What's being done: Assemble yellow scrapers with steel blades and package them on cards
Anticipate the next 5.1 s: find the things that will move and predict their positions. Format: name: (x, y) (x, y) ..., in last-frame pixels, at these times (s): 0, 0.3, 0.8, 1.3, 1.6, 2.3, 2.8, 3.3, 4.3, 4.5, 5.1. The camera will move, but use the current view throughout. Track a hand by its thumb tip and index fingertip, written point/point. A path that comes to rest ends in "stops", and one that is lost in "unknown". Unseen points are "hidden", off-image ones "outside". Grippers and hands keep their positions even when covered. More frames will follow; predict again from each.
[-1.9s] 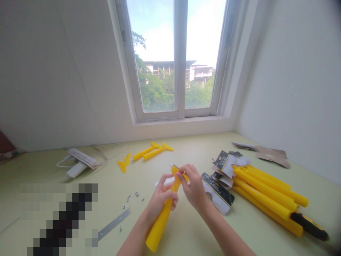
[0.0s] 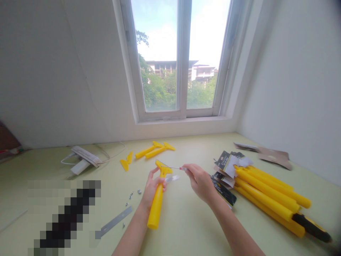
right hand: (189, 171)/(182, 169) (189, 171)/(183, 169) (189, 170)/(183, 169) (190, 168)/(185, 168) (190, 169)/(185, 169) (191, 169)/(186, 169) (193, 169)/(187, 168) (192, 168)/(187, 167) (191, 166)/(192, 169) stops

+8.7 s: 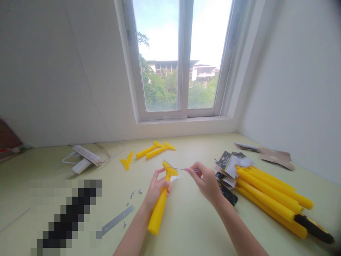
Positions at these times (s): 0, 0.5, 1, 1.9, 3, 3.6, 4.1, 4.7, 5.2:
yellow scraper with steel blade: (161, 200) (161, 199) (161, 200) (160, 195) (155, 194) (135, 185) (141, 187) (159, 197) (162, 200)
small clear-handled screwdriver: (185, 169) (185, 170) (185, 170) (184, 167) (186, 176) (183, 178) stops
small steel screw: hidden hidden hidden hidden hidden (146, 197) (162, 184) (180, 169) (179, 170)
left hand: (170, 182)/(166, 169) (169, 181)/(165, 169) (169, 182)/(165, 167) (166, 180)/(163, 164) (163, 174)/(157, 162) (140, 167)/(137, 157) (147, 169)/(143, 159) (169, 177)/(163, 165) (173, 183)/(168, 168)
right hand: (188, 170)/(192, 174) (189, 171)/(190, 172) (188, 171)/(193, 174) (188, 167)/(188, 170) (192, 179)/(190, 179) (163, 195)/(157, 190) (151, 195)/(148, 197) (181, 168)/(179, 169) (181, 171)/(179, 172)

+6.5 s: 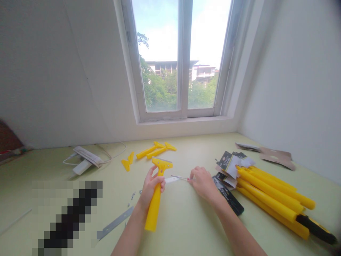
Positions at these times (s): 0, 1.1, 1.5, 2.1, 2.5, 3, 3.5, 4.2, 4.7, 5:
small clear-handled screwdriver: (186, 179) (184, 168) stops
right hand: (191, 177)/(190, 179) (189, 170)/(186, 172) (189, 170)/(187, 171) (189, 169)/(186, 169) (188, 169)/(188, 167) (190, 165)/(190, 167) (190, 167)/(192, 171) (189, 168)/(192, 173) (188, 168)/(190, 171) (192, 165)/(192, 168)

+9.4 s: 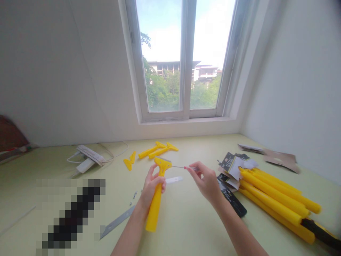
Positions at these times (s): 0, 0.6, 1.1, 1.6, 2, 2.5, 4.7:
yellow scraper with steel blade: (157, 195) (157, 195) (159, 197) (157, 196) (157, 196) (158, 196) (166, 198)
right hand: (190, 169)/(190, 170) (191, 168)/(192, 173) (191, 167)/(196, 176) (189, 170)/(191, 171) (189, 169)/(194, 174) (190, 168)/(194, 173) (183, 177)/(178, 163)

